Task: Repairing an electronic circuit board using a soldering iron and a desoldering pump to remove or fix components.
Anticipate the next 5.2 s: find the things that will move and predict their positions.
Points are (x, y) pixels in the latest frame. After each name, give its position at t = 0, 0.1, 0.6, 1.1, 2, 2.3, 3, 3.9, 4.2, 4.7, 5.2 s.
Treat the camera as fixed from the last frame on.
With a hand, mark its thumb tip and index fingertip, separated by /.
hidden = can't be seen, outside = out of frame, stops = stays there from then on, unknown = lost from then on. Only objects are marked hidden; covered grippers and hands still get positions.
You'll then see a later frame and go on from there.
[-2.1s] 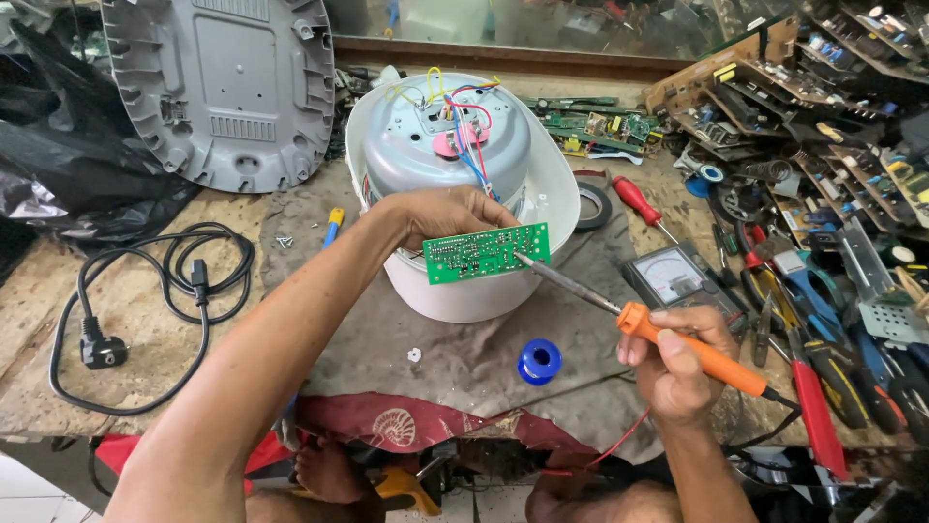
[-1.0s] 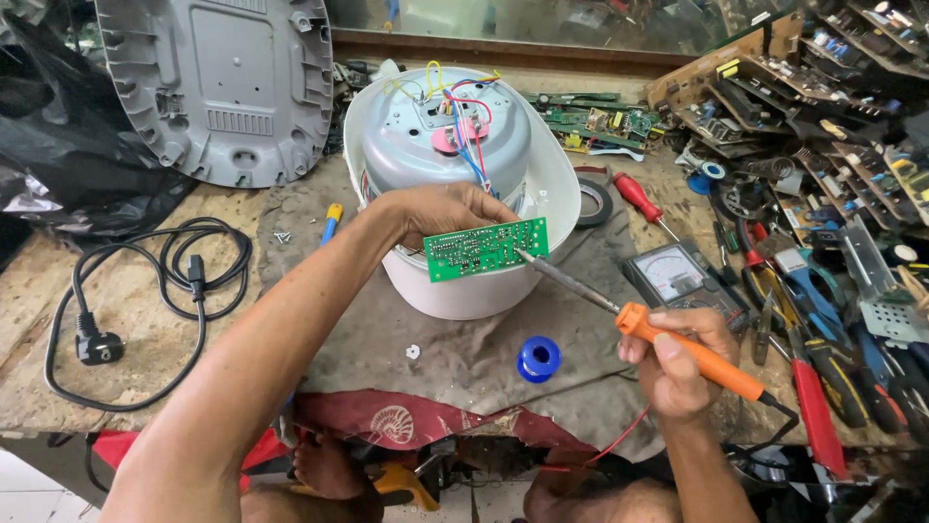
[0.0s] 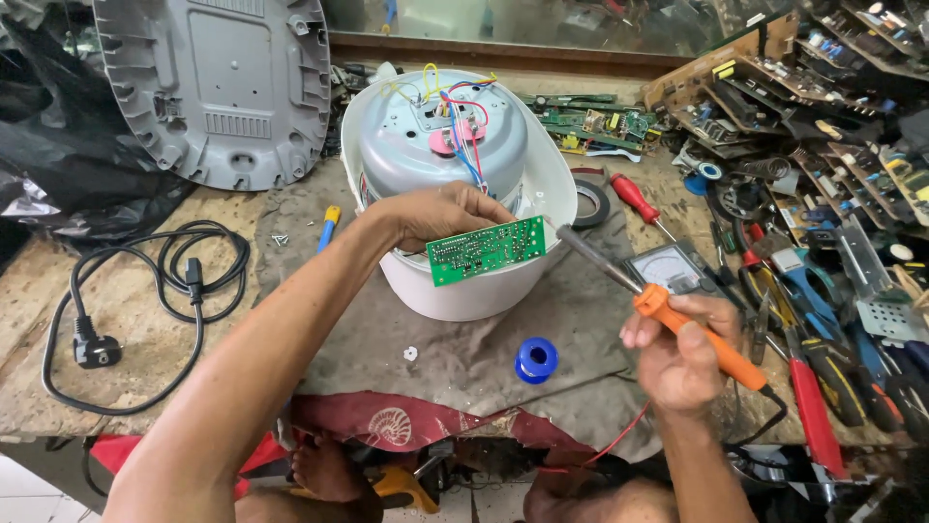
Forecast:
green circuit board: (486, 250) (487, 253) (493, 281) (499, 313) stops
orange-handled soldering iron: (653, 302) (640, 285) (576, 257) (569, 300) (565, 299) (561, 302) (559, 304) (556, 306) (556, 305) (558, 304) (563, 302)
left hand: (504, 238)/(522, 236) (505, 235)/(520, 232) (524, 264)/(531, 260) (506, 293)/(516, 288) (499, 284)/(510, 288) (493, 299)/(499, 295) (483, 303)/(491, 299) (479, 298)/(486, 297) (479, 297)/(486, 295) (483, 295)/(487, 293) (486, 303)/(489, 296)
right hand: (689, 332)/(677, 302) (657, 327)/(651, 295) (543, 290)/(556, 268) (546, 319)/(545, 312) (525, 332)/(547, 315) (525, 335)/(546, 319) (523, 335)/(548, 320) (520, 339)/(545, 326) (520, 339)/(545, 324) (519, 339)/(546, 325) (524, 335)/(552, 318)

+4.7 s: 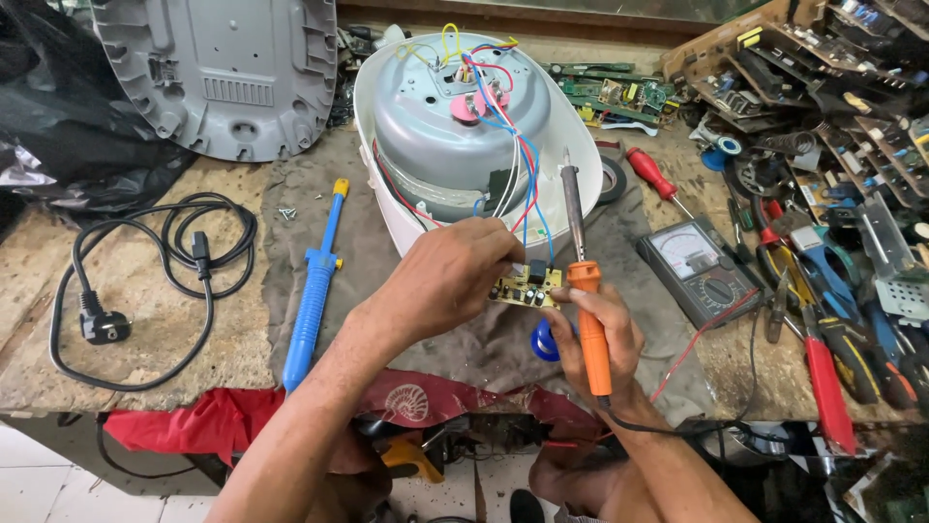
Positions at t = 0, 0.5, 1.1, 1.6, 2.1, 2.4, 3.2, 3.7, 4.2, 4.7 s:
green circuit board: (517, 291) (522, 288) (518, 288) (519, 288) (517, 288) (519, 281) (493, 229) (492, 230) (491, 229) (504, 239)
orange-handled soldering iron: (585, 276) (589, 274) (592, 272) (593, 272) (594, 272) (605, 262) (666, 288) (643, 276) (639, 274) (714, 281)
left hand: (508, 267)/(511, 265) (510, 275)/(514, 267) (504, 269)/(517, 266) (507, 264)/(513, 262) (506, 263)/(516, 267) (510, 257)/(521, 260) (491, 226)/(518, 214) (495, 225)/(517, 215) (496, 228)/(518, 216) (494, 197)/(514, 194)
right hand: (543, 312)/(573, 297) (547, 308)/(578, 290) (548, 308)/(583, 287) (550, 309)/(586, 287) (552, 306)/(586, 285) (565, 293)/(598, 273) (711, 295)/(693, 278) (683, 281)/(668, 268) (679, 278)/(664, 266) (761, 285)/(743, 275)

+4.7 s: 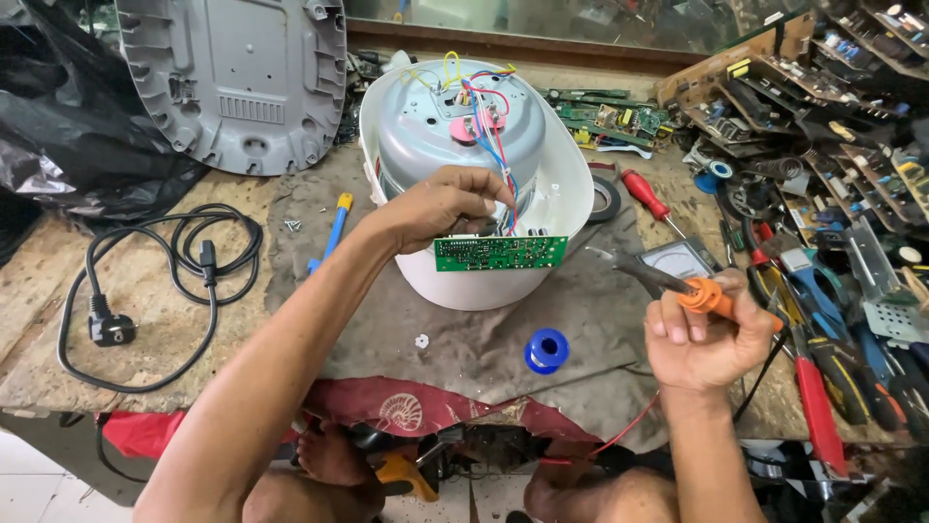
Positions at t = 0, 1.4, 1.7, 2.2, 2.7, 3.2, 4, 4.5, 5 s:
green circuit board: (501, 253) (511, 254) (511, 254) (511, 254) (511, 254) (511, 254) (502, 262) (500, 280) (495, 291)
orange-handled soldering iron: (700, 295) (712, 337) (714, 338) (711, 340) (712, 340) (691, 291) (620, 222) (625, 234) (610, 250)
left hand: (492, 212)/(510, 210) (391, 331)/(398, 302) (393, 333)/(401, 307) (394, 329)/(405, 302) (376, 327)/(397, 314) (405, 296)/(397, 265) (447, 266)/(446, 234) (443, 284)/(436, 278) (440, 303)/(427, 273)
right hand: (744, 300)/(726, 290) (748, 347)/(717, 371) (748, 345)/(733, 347) (750, 350)/(732, 349) (746, 348)/(730, 347) (709, 337)/(713, 300) (570, 260)/(611, 226) (560, 281)/(618, 238) (547, 299)/(593, 259)

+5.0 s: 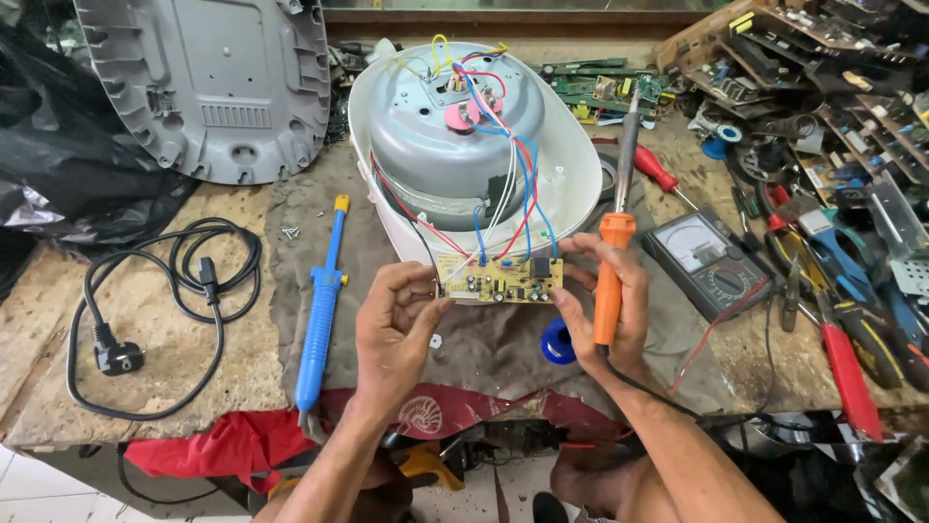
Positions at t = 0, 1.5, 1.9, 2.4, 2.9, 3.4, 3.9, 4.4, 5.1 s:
green circuit board: (499, 280) (498, 281) (498, 280) (499, 280) (499, 281) (498, 281) (501, 279) (499, 236) (503, 231)
orange-handled soldering iron: (617, 230) (612, 233) (614, 238) (610, 242) (611, 241) (613, 240) (627, 236) (630, 192) (618, 188)
left hand: (443, 299)/(427, 269) (443, 303)/(432, 263) (444, 302)/(431, 264) (444, 301)/(431, 263) (445, 300)/(432, 261) (444, 302)/(429, 262) (437, 277)/(435, 263) (441, 243)/(427, 223) (456, 246)/(441, 211)
right hand: (554, 286)/(600, 241) (553, 289)/(593, 246) (549, 301)/(594, 253) (546, 303)/(591, 256) (545, 302)/(591, 254) (547, 304)/(595, 254) (569, 293)/(617, 249) (569, 242)/(619, 205) (550, 248)/(593, 207)

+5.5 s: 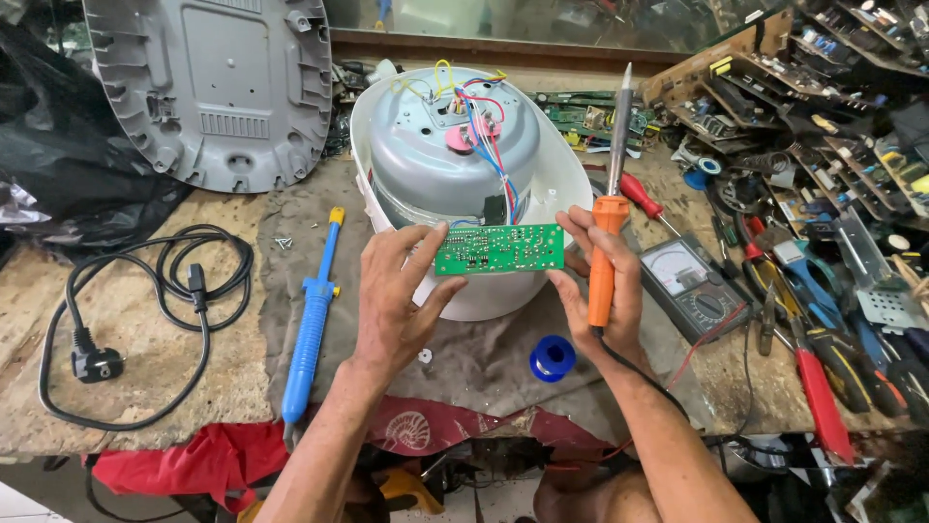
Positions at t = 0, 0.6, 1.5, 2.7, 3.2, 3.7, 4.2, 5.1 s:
orange-handled soldering iron: (610, 212) (605, 219) (607, 217) (602, 216) (608, 214) (632, 232) (606, 215) (690, 254)
left hand: (464, 277)/(443, 223) (507, 267)/(508, 230) (520, 284)/(514, 225) (474, 277)/(478, 245) (469, 275)/(477, 247) (469, 272)/(475, 241) (466, 276)/(472, 241) (454, 261)/(468, 230)
right hand: (551, 271)/(590, 231) (556, 273)/(590, 234) (552, 271)/(590, 232) (549, 271)/(585, 229) (552, 268)/(590, 226) (567, 287)/(618, 243) (553, 267)/(592, 229) (644, 292)/(680, 267)

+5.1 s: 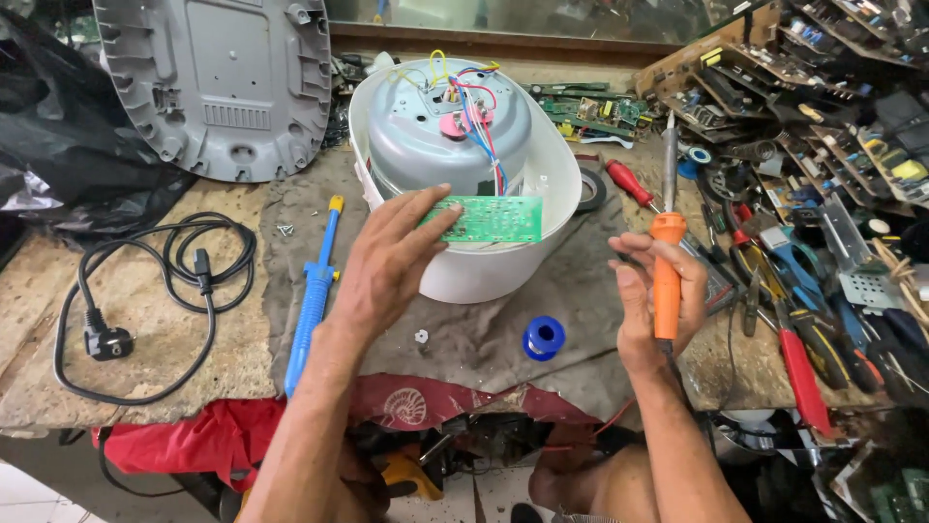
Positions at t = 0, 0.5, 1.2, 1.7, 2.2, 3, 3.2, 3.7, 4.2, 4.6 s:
green circuit board: (485, 219) (477, 238) (473, 257) (473, 257) (473, 257) (473, 257) (473, 257) (473, 257) (482, 225) (468, 230)
orange-handled soldering iron: (668, 230) (694, 235) (719, 311) (830, 349) (706, 445) (598, 480) (576, 381) (575, 236) (560, 175) (559, 187)
blue and yellow desoldering pump: (318, 278) (318, 278) (318, 278) (226, 336) (502, 522) (523, 522) (525, 489) (285, 307) (316, 162) (301, 179)
left hand: (447, 240)/(460, 210) (440, 261)/(458, 227) (270, 267)/(265, 283) (270, 363)/(209, 325) (498, 519)/(514, 467) (527, 513)/(519, 484) (522, 499)/(525, 458) (379, 314)/(337, 256) (330, 188)/(314, 116) (336, 204)/(311, 132)
right hand: (626, 267)/(660, 243) (657, 268)/(681, 251) (699, 342)/(722, 325) (823, 420)/(830, 360) outside/(733, 505) (553, 473)/(591, 480) (590, 455)/(558, 428) (537, 281)/(562, 271) (527, 224)/(545, 201) (519, 239)/(534, 215)

